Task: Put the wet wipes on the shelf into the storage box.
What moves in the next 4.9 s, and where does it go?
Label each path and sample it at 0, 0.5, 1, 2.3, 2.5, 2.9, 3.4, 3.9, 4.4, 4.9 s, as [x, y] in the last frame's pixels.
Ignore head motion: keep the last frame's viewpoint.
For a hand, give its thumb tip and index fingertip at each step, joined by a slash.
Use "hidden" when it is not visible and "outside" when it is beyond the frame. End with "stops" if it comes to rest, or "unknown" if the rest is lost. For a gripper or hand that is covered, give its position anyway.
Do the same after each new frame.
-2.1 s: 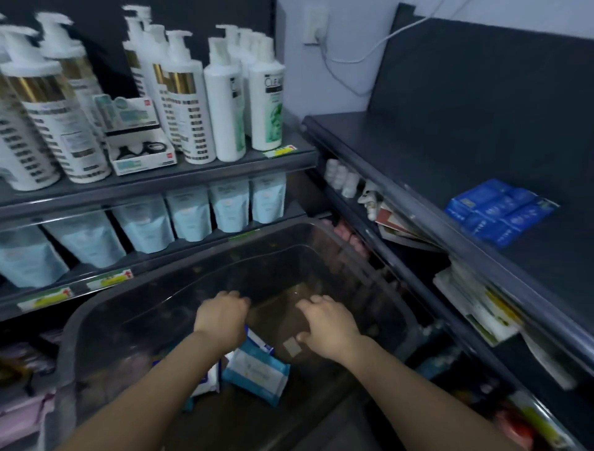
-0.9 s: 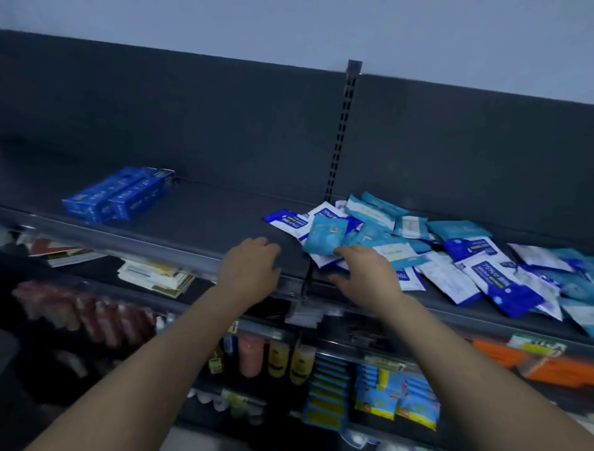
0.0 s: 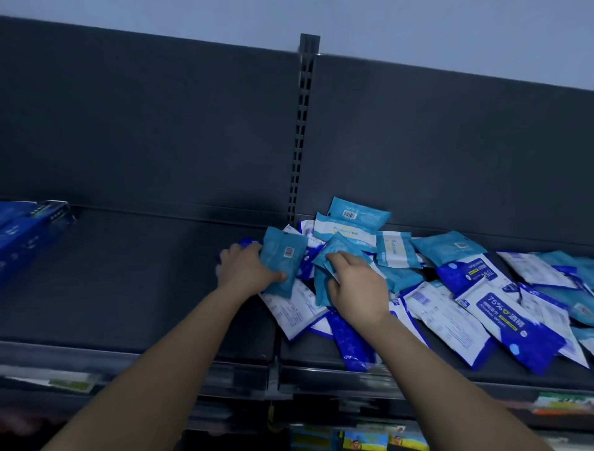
teal barcode wipe pack bunched with blue pack: [279, 260] [274, 260] [271, 250] hidden hidden hidden hidden hidden hidden hidden
teal and white wet wipe packs: [342, 258] [331, 247] [327, 253] hidden hidden hidden hidden hidden hidden hidden
blue alcohol wipe pack bunched with teal pack: [360, 339] [360, 339] [360, 339] [360, 339] [360, 339] [360, 339] [360, 339] [360, 339] [360, 339] [375, 324]
left hand: [288, 274]/[263, 248] [278, 278]/[223, 240] [283, 280]/[270, 266] unknown
right hand: [333, 277]/[329, 258] [344, 261]/[333, 240] [353, 258]/[344, 239] unknown

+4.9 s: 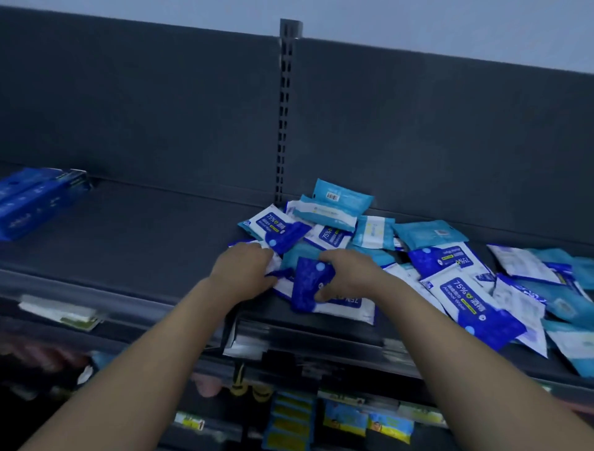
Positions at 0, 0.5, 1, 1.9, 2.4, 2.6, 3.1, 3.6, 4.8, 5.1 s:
blue alcohol wipe pack bunched with teal pack: [276, 227] [285, 229] [294, 203] [310, 224] [244, 221] [167, 255] outside hidden outside outside
blue alcohol wipe pack bunched with teal pack: [329, 291] [317, 271] [333, 230] [356, 246] [307, 222] [243, 238] outside outside outside outside
left hand: [276, 274]/[265, 258] [271, 245]/[291, 213] [306, 196]/[298, 193] [326, 231]/[313, 215] [257, 217]/[254, 210] [182, 247]/[174, 240] outside unknown
right hand: [314, 298]/[318, 270] [295, 271]/[307, 244] [319, 227]/[337, 215] [348, 227]/[352, 229] [307, 202]/[314, 205] [235, 220]/[247, 219] outside outside outside outside

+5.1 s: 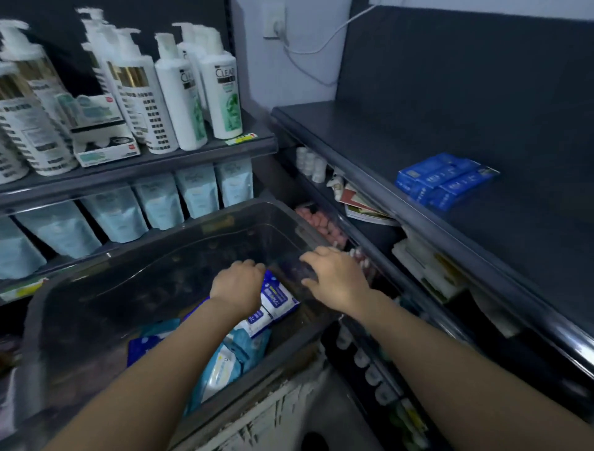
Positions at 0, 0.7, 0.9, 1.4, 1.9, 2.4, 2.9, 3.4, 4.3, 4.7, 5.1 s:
white and blue wet wipe packs: outside outside outside outside outside outside outside outside [136, 357] [174, 403] [186, 400]
blue and white alcohol wipe packs: outside outside outside outside outside outside outside outside [180, 321] [231, 367] [243, 360]
left hand: [252, 285]/[259, 272] [536, 329]/[551, 308] outside outside outside outside outside [576, 433]/outside [117, 356]/[121, 343] [164, 375]/[158, 357] [170, 367]/[171, 351]
right hand: [302, 280]/[302, 257] outside outside outside outside outside outside outside [198, 312]/[211, 325] [220, 354]/[222, 345] [227, 348]/[226, 327]

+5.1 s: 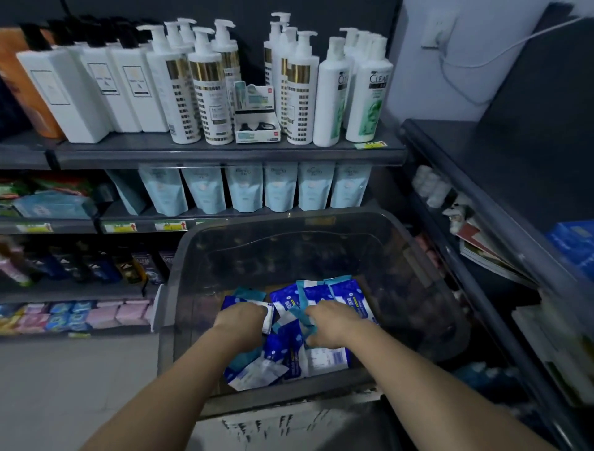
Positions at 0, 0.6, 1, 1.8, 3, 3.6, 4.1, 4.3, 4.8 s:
pair of blue and white wipe packs: outside outside outside outside hidden hidden outside outside [317, 307]
bunch of teal wet wipe packs: hidden hidden hidden hidden hidden hidden outside outside [371, 301]
left hand: [255, 332]/[258, 318] [348, 314]/[360, 304] outside unknown
right hand: [307, 338]/[310, 318] [433, 358]/[447, 331] outside unknown

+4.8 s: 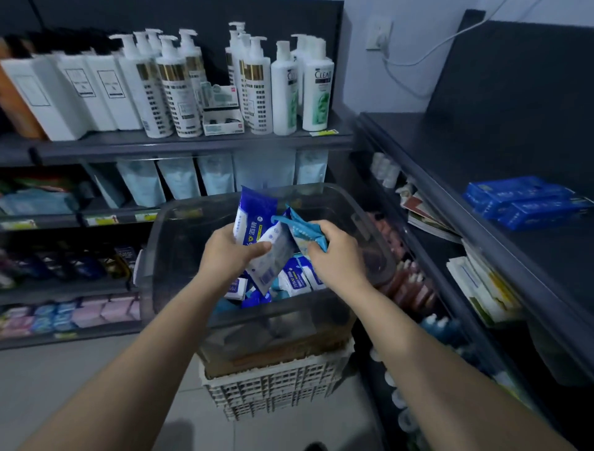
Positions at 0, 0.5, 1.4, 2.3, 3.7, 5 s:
pair of blue and white wipe packs: [261, 237] [249, 255] [220, 258] hidden hidden hidden
bunch of teal wet wipe packs: [303, 232] [287, 261] [293, 268] hidden hidden hidden
left hand: [269, 244]/[260, 237] [240, 255]/[236, 248] [278, 243]/[286, 232] [578, 330]/outside outside outside
right hand: [312, 243]/[304, 229] [292, 275]/[291, 253] [323, 254]/[328, 237] outside outside unknown

